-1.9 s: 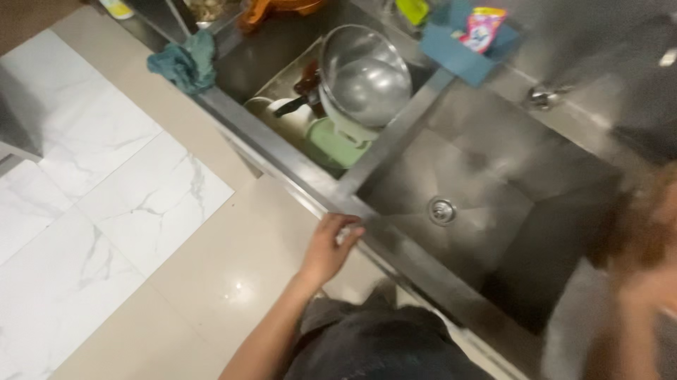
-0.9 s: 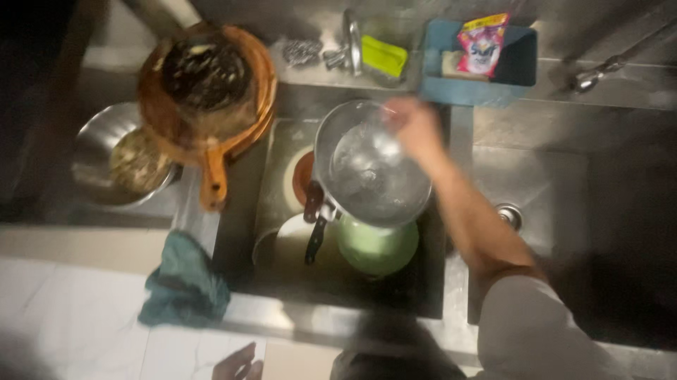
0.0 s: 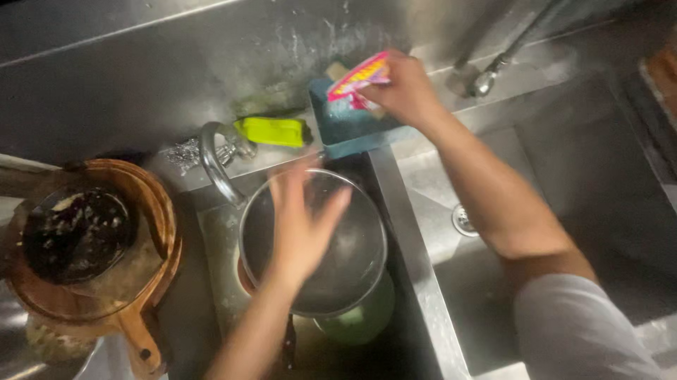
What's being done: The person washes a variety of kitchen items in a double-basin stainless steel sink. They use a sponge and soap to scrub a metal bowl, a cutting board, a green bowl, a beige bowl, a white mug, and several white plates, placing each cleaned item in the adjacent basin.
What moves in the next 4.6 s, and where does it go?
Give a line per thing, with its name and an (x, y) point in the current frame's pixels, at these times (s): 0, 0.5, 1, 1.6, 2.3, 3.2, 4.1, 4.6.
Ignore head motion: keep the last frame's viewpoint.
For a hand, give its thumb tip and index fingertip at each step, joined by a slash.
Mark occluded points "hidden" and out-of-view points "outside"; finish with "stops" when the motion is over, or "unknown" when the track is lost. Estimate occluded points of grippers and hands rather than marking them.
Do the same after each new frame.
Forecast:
blue rectangular plastic tub: (360, 114) (360, 114) (382, 119) (302, 265) (407, 287) outside outside outside
pink detergent pouch: (360, 81) (476, 31) (433, 72) stops
yellow sponge: (341, 76) (372, 112) (343, 136) (384, 176) (401, 309) outside outside outside
left hand: (345, 198)/(311, 157) (362, 111)/(357, 102) (362, 172)/(360, 172) (284, 307)/(292, 293) (358, 324)/(378, 309) outside outside outside
right hand: (360, 92)/(363, 78) (455, 46)/(466, 28) (363, 151)/(340, 126) (376, 200)/(384, 163) (402, 322)/(404, 274) outside outside outside

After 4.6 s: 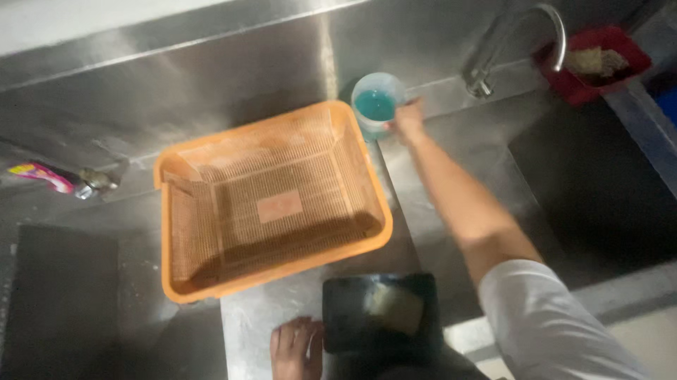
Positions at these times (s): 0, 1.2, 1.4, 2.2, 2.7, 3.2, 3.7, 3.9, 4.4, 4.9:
blue rectangular plastic tub: (381, 315) (381, 315) (381, 315) (381, 315) (382, 310) (391, 308) outside outside outside (45, 322)
yellow sponge: (395, 307) (395, 307) (395, 307) (395, 307) (395, 306) (403, 301) outside outside outside (72, 309)
translucent cup of blue soap: (378, 103) (407, 273) (404, 274) (434, 232) (390, 106) (378, 93) hidden hidden hidden hidden
chrome tap knob: (90, 186) (90, 186) (90, 186) (90, 186) (90, 186) (90, 186) (90, 186) (90, 186) (90, 186) (105, 174)
left hand: (318, 335)/(318, 326) (227, 340)/(247, 335) (199, 341)/(223, 356) (257, 330)/(275, 335) (342, 315)/(323, 298) (345, 319)/(330, 287) outside/(199, 360) outside outside (55, 348)/(66, 322)
right hand: (395, 97)/(405, 91) (436, 259)/(437, 245) (438, 262)/(437, 249) (470, 213)/(471, 201) (404, 101)/(418, 93) (447, 266)/(447, 265) (334, 328)/(337, 313) (230, 336)/(241, 315) (76, 206)/(78, 188) (83, 192)/(103, 180)

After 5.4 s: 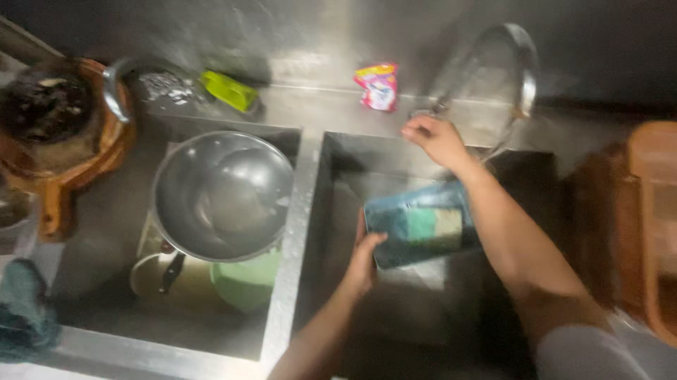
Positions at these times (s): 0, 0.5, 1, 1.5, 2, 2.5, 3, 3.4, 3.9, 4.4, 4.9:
blue rectangular plastic tub: (421, 225) (486, 195) (471, 188) (465, 194) (471, 207) (460, 204) (465, 207) (465, 208) (463, 206) (454, 205) (448, 204)
yellow sponge: (434, 224) (474, 181) (469, 183) (464, 184) (457, 205) (457, 185) (455, 194) (453, 201) (463, 203) (458, 199) (452, 195)
left hand: (383, 237)/(367, 207) (430, 206)/(408, 172) (429, 197)/(398, 167) (419, 202)/(401, 173) (420, 214)/(403, 184) (412, 215)/(399, 183) (415, 214)/(400, 181) (415, 217)/(401, 184) (412, 215)/(399, 181) (404, 216)/(391, 183) (402, 215)/(390, 182)
right hand: (405, 133)/(407, 131) (443, 222)/(431, 183) (447, 192)/(456, 175) (471, 182)/(459, 162) (444, 228)/(415, 204) (464, 193)/(451, 175) (439, 236)/(421, 212) (445, 200)/(437, 189) (445, 228)/(440, 193) (446, 222)/(427, 210) (434, 211)/(442, 192)

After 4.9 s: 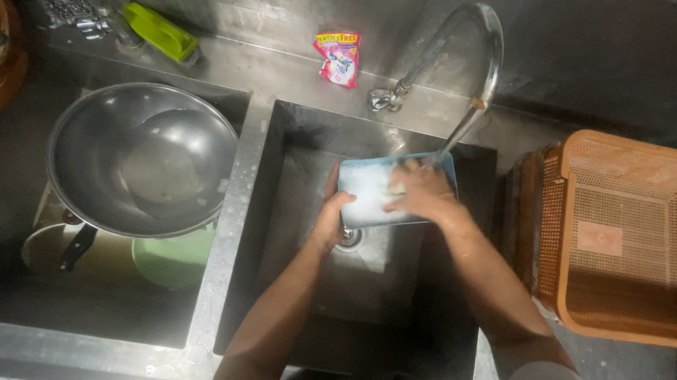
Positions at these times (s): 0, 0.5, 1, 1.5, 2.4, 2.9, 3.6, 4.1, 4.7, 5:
blue rectangular plastic tub: (398, 191) (398, 198) (393, 214) (334, 221) (297, 82) (263, 74) stops
yellow sponge: (402, 182) hidden hidden hidden (327, 97) (257, 109) (221, 152) (193, 186) (298, 183) (250, 280)
large stainless steel bowl: (143, 159) (143, 159) (143, 159) (143, 159) (143, 159) (179, 170) (151, 160) (88, 229) (241, 244) (236, 239)
chrome tap knob: (383, 99) (379, 100) (389, 95) (397, 90) (384, 94) stops
left hand: (351, 199)/(343, 163) (354, 205)/(346, 171) (346, 222)/(335, 187) (282, 223)/(280, 180) (255, 74)/(238, 75) (118, 167)/(116, 138) (134, 201)/(135, 157) (4, 278)/outside (160, 255)/(156, 195) (153, 240)/(152, 188)
right hand: (383, 197)/(393, 178) (366, 115)/(362, 112) (379, 102)/(383, 84) (385, 89)/(391, 86) (306, 126)/(310, 80) (245, 118)/(268, 102) (146, 223)/(151, 203) (177, 197)/(173, 165) (239, 215)/(246, 177) (235, 298)/(230, 277)

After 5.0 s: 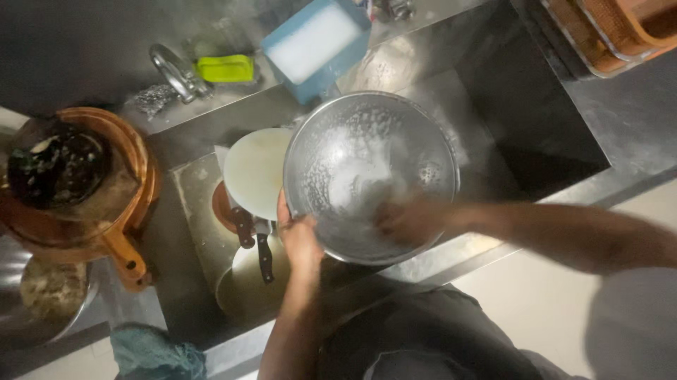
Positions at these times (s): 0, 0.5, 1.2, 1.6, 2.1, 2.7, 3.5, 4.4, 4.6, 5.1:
yellow sponge: (389, 214) (353, 239) (477, 132) (461, 149) (449, 162) (439, 173) (397, 181) (272, 179) (299, 182) (323, 147)
large stainless steel bowl: (370, 177) (385, 171) (487, 143) (493, 120) (484, 121) (444, 126) (451, 132) stops
round white cutting board: (259, 172) (259, 172) (259, 172) (259, 172) (259, 172) (259, 172) (285, 180) (299, 203) (269, 205) (246, 208)
left hand: (313, 218)/(286, 186) (313, 184)/(292, 168) (422, 144)/(427, 141) (441, 155)/(444, 156) (482, 191)/(479, 182) (410, 153)/(409, 150) (293, 211)/(293, 205) (287, 256)/(280, 232) (259, 279)/(242, 248) (227, 281)/(225, 257)
right hand: (389, 231)/(371, 225) (359, 258)/(339, 231) (471, 139)/(491, 101) (491, 156)/(463, 150) (503, 152)/(487, 150) (450, 143)/(432, 157) (402, 150)/(387, 162) (273, 175)/(265, 163) (286, 197)/(278, 185) (308, 163)/(317, 143)

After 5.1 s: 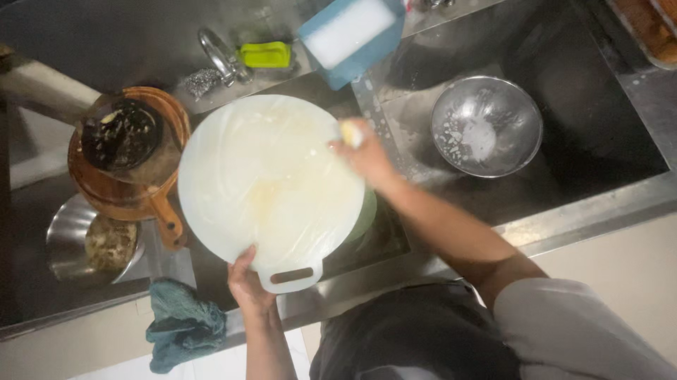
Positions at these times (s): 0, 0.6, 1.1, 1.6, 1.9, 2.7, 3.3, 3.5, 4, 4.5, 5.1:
yellow sponge: (350, 133) (313, 147) (455, 233) (503, 109) (497, 100) (351, 204) (360, 40) (369, 41) (318, 130) (336, 140) (369, 143)
round white cutting board: (272, 184) (263, 184) (426, 131) (493, 88) (486, 87) (468, 109) stops
light green bowl: (366, 211) (366, 211) (366, 211) (366, 211) (366, 211) (366, 211) (325, 184) (289, 159) (307, 175) (324, 184) (321, 172)
left hand: (250, 249)/(250, 229) (332, 228)/(335, 223) (360, 171)/(345, 160) (322, 214)/(316, 208) (283, 206)/(263, 202) (281, 206)/(268, 203) (352, 233)/(355, 220) (312, 206)/(309, 187) (321, 207)/(315, 180) (324, 222)/(326, 197) (327, 226)/(314, 199)
right hand: (334, 148)/(345, 130) (306, 141)/(309, 125) (457, 187)/(454, 174) (517, 79)/(503, 76) (499, 63)/(490, 69) (341, 221)/(331, 203) (364, 64)/(351, 46) (355, 47)/(356, 30) (309, 149)/(302, 131) (327, 142)/(322, 136) (363, 140)/(357, 133)

